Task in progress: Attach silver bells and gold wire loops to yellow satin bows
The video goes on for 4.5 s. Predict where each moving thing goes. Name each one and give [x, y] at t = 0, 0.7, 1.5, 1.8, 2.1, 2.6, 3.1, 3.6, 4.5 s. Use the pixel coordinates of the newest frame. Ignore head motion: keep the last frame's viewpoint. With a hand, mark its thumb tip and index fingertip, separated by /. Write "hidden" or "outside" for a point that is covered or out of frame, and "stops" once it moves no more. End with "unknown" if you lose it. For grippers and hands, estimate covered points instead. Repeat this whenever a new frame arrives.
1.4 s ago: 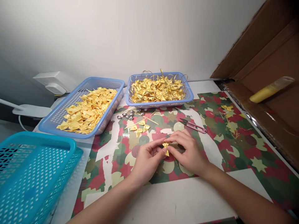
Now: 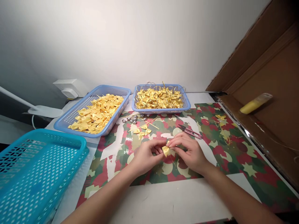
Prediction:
yellow satin bow: [166, 150] [166, 144] [163, 146] [163, 146] [165, 146] [165, 146] [165, 147] [165, 147] hidden
small silver bell: hidden hidden hidden hidden [167, 134] [171, 142] [172, 142] [171, 144] [176, 142]
thin gold wire: [171, 148] [178, 143] [170, 146] [169, 144] [170, 141] hidden hidden hidden hidden
left hand: [167, 153]/[171, 146] [165, 145]/[164, 151] [142, 123]/[144, 119] [144, 121]/[144, 122] [168, 132]/[166, 138] [174, 146]/[169, 144] [154, 129]/[152, 120] [152, 126]/[148, 117] [180, 145]/[179, 144]
right hand: [173, 145]/[170, 149] [190, 145]/[188, 148] [174, 144]/[170, 148] [173, 144]/[168, 146] [174, 142]/[170, 140] [173, 143]/[176, 147] [175, 141]/[172, 140] [173, 143]/[170, 142] [177, 143]/[174, 140]

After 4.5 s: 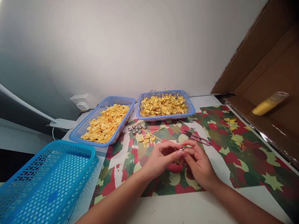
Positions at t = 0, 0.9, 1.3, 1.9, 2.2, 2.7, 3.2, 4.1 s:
yellow satin bow: hidden hidden [171, 154] [180, 155] [180, 155] [175, 147] [178, 149] [179, 152]
small silver bell: [182, 149] hidden hidden [176, 154] [177, 154] [176, 151] [178, 154] hidden
left hand: [186, 153]/[185, 151] [181, 157]/[179, 152] [181, 159]/[179, 154] [179, 159]/[179, 151] [175, 158]/[175, 155] [171, 149]/[173, 149] [178, 147]/[176, 150] [176, 149]/[173, 153]
right hand: [183, 150]/[180, 147] [179, 154]/[177, 157] [184, 149]/[184, 151] [195, 143]/[193, 146] [194, 142]/[192, 144] [190, 145]/[184, 143] [188, 144]/[183, 136] [181, 146]/[177, 149]

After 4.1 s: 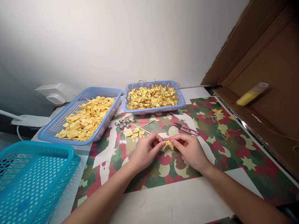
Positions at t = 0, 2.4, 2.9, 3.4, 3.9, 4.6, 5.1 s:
yellow satin bow: [168, 145] [165, 142] [166, 142] [164, 143] [166, 139] stops
right hand: [170, 139]/[167, 142] [170, 138]/[166, 143] [170, 138]/[167, 143] [169, 138]/[167, 143] [175, 136]/[175, 147] [170, 142]/[177, 152] [170, 143]/[177, 151]

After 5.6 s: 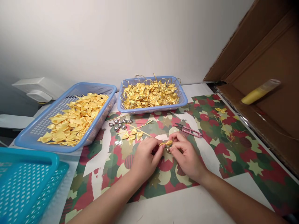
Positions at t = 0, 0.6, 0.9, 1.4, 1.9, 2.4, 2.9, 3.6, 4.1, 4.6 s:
yellow satin bow: [167, 144] [166, 144] [166, 145] [163, 143] [166, 145] [165, 145] [165, 145] [167, 151] [176, 157] [175, 156]
small silver bell: [168, 149] [167, 149] hidden hidden hidden hidden hidden hidden hidden [173, 160]
left hand: [162, 144]/[161, 152] [162, 145]/[163, 150] [163, 146]/[164, 152] [162, 145]/[162, 147] [163, 147]/[164, 151] [161, 147]/[161, 150] [160, 146]/[160, 149] [163, 153]/[167, 157] [166, 157]/[169, 163] [168, 155]/[174, 157]
right hand: [170, 148]/[178, 158] [170, 148]/[177, 157] [169, 148]/[175, 157] [168, 147]/[174, 157] [169, 148]/[173, 158] [168, 150]/[172, 157] [168, 152]/[169, 158] [170, 146]/[170, 153] [184, 137]/[180, 143] [196, 125]/[195, 131]

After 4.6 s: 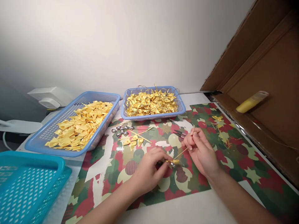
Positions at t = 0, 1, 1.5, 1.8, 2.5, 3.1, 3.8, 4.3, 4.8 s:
yellow satin bow: [174, 162] [164, 154] [164, 152] [175, 173] [178, 174] [176, 171] [175, 169] [173, 167] [171, 167]
small silver bell: [172, 166] [165, 158] hidden hidden hidden hidden hidden hidden hidden
thin gold wire: [181, 153] [176, 151] [173, 150] [173, 157] [171, 152] [164, 149] [169, 149] hidden hidden
left hand: [168, 161]/[173, 163] [167, 152]/[164, 151] [169, 158]/[165, 154] [167, 177]/[173, 178] [175, 176]/[173, 179] [173, 173]/[170, 177] [171, 171]/[170, 175] [173, 171]/[168, 168] [167, 167]/[164, 169]
right hand: [193, 132]/[192, 138] [166, 158]/[166, 160] [177, 145]/[173, 149] [176, 139]/[173, 142] [165, 138]/[166, 139] [159, 136]/[160, 139] [158, 131]/[162, 135] [151, 133]/[152, 130] [140, 133]/[141, 125]

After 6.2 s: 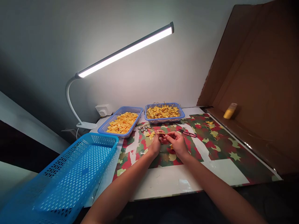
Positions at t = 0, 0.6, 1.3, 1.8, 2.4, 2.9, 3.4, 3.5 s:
thin gold wire: [162, 134] [160, 138] [167, 137] stops
left hand: [157, 129]/[165, 134] [155, 132]/[162, 131] [168, 137]/[167, 143] [167, 136]/[167, 142] stops
right hand: [164, 134]/[166, 135] [160, 140]/[162, 140] [168, 134]/[169, 134] [168, 134]/[168, 135] [168, 135]/[169, 139] [168, 135]/[168, 139] [169, 137]/[169, 142] [170, 137]/[169, 142]

